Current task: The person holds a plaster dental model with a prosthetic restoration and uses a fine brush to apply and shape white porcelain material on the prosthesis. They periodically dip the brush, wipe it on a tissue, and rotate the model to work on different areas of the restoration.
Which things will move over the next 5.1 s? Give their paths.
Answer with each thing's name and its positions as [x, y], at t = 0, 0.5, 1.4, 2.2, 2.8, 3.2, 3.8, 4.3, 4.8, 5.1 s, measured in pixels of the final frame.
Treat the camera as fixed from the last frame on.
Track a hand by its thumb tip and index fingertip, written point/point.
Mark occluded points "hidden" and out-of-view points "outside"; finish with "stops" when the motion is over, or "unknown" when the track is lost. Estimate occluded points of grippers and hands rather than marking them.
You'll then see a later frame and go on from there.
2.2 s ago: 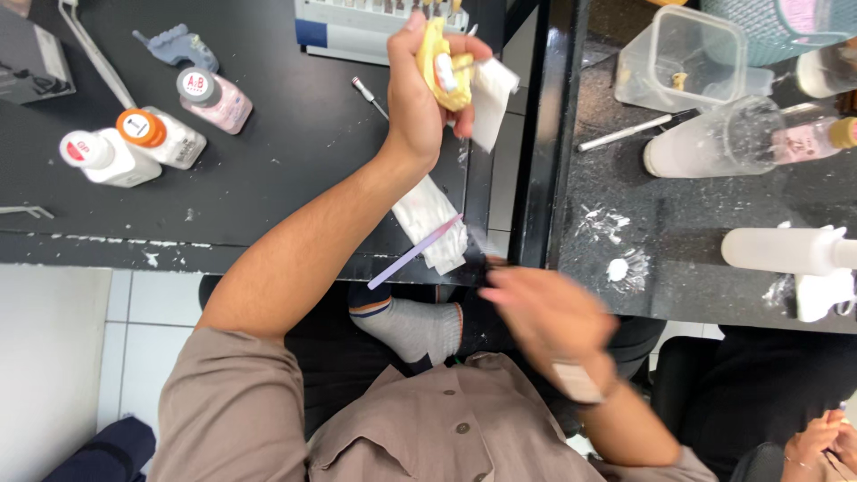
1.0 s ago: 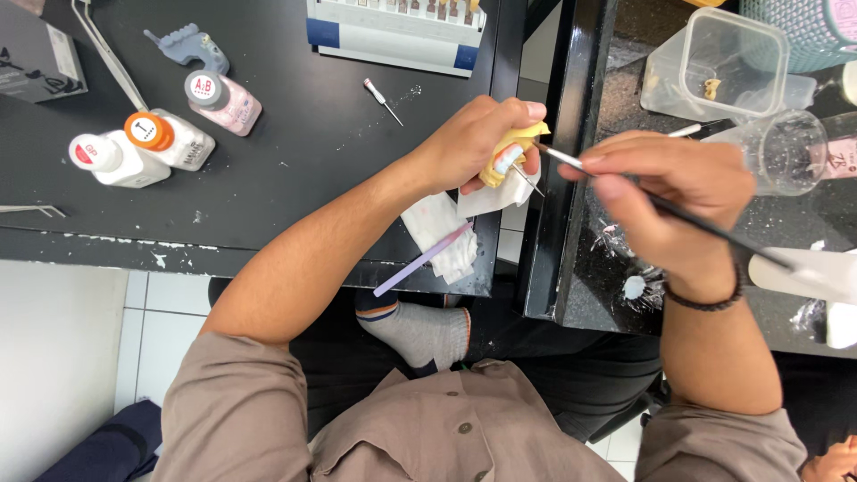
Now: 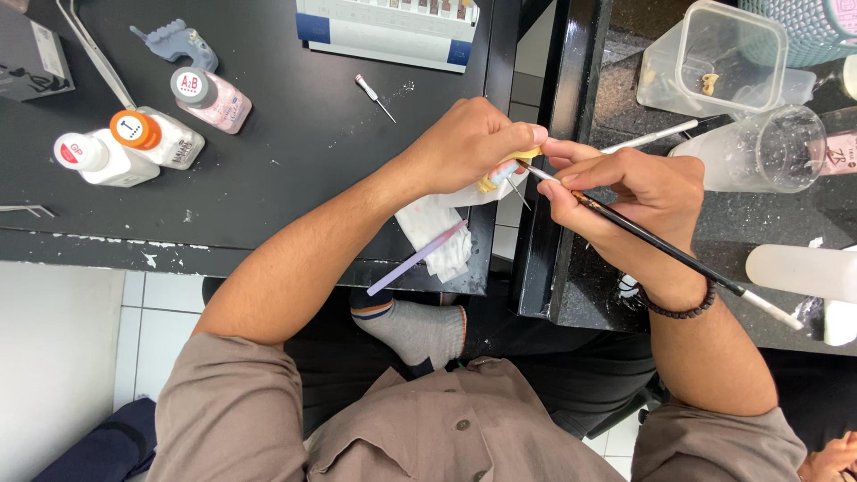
fine black-handled brush: [656, 242] [659, 245] [651, 246] [652, 251] [641, 271] [634, 271] [632, 272] [633, 272] [620, 273] [640, 269]
folded white tissue: [475, 195] [475, 195] [475, 195] [476, 196] [485, 217] [485, 217] [486, 217] [489, 238] [489, 237] [484, 223]
left hand: [539, 133]/[503, 174] [539, 135]/[506, 174] [540, 134]/[510, 174] [539, 135]/[502, 175] [537, 123]/[526, 192] [536, 122]/[523, 187] [538, 123]/[528, 188] [535, 125]/[534, 208] [534, 119]/[536, 206] [538, 127]/[528, 196]
right hand: [546, 176]/[568, 183] [548, 179]/[571, 184] [547, 181]/[567, 180] [548, 182]/[567, 184] [547, 193]/[570, 196] [547, 196]/[569, 197] [544, 192]/[569, 197] [551, 193]/[575, 196] [543, 199]/[567, 198] [546, 189]/[568, 191]

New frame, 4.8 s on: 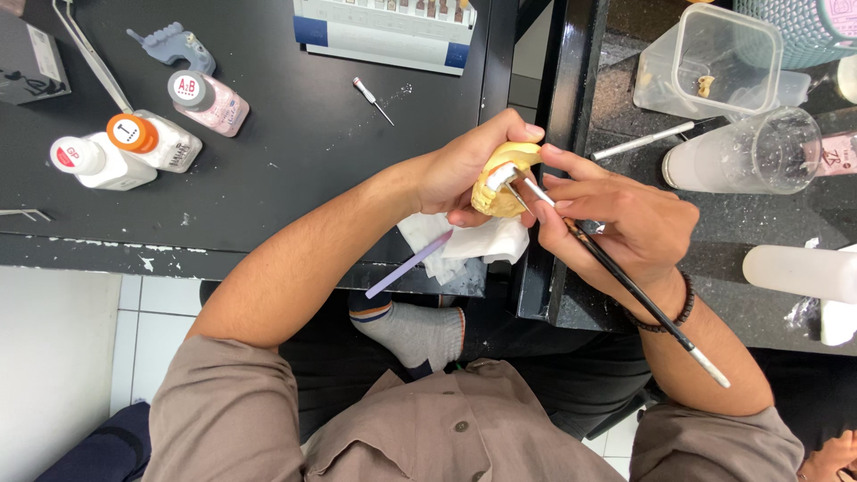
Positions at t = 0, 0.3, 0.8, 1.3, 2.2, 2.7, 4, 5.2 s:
fine black-handled brush: [619, 274] [638, 270] [637, 271] [612, 269] [607, 273] [609, 270] stops
folded white tissue: [487, 240] [482, 225] [467, 207] stops
left hand: [531, 122]/[534, 208] [536, 129]/[526, 198] [538, 133]/[505, 184] [536, 132]/[496, 182] [534, 133]/[501, 177] [534, 134]/[509, 176] [536, 136]/[512, 175] [537, 135]/[499, 180]
right hand: [541, 201]/[565, 200] [544, 192]/[566, 193] [538, 196]/[561, 198] [526, 199]/[544, 200] stops

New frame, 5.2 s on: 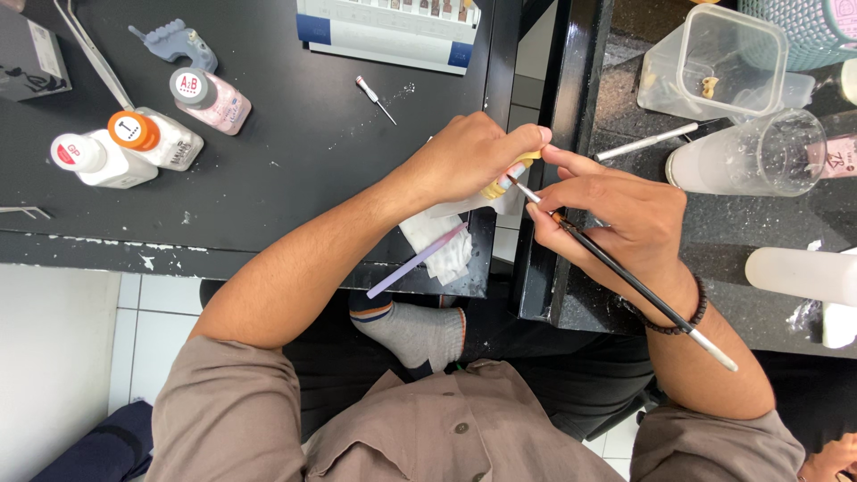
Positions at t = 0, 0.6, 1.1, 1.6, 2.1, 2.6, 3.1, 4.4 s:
yellow plaster dental model: [508, 175] [508, 176] [508, 176] [513, 173] [518, 172] [544, 145] [532, 170] [534, 162]
fine black-handled brush: [619, 269] [619, 268] [620, 270] [656, 259] [620, 207] [635, 204] [685, 231] [650, 283]
folded white tissue: [469, 205] [468, 205] [468, 206] [468, 213] [479, 236] [540, 166] [510, 82] [487, 77]
left hand: [540, 136]/[502, 180] [539, 135]/[500, 182] [541, 137]/[504, 180] [543, 129]/[510, 187] [541, 101]/[550, 188] [574, 207]/[574, 139] [557, 177]/[532, 141] [555, 157]/[521, 129]
right hand: [534, 206]/[546, 201] [534, 204]/[546, 197] [535, 204]/[546, 199] [580, 174]/[587, 161] [557, 154]/[562, 135] [584, 132]/[596, 130] [606, 167]/[622, 146] [566, 206]/[593, 209]

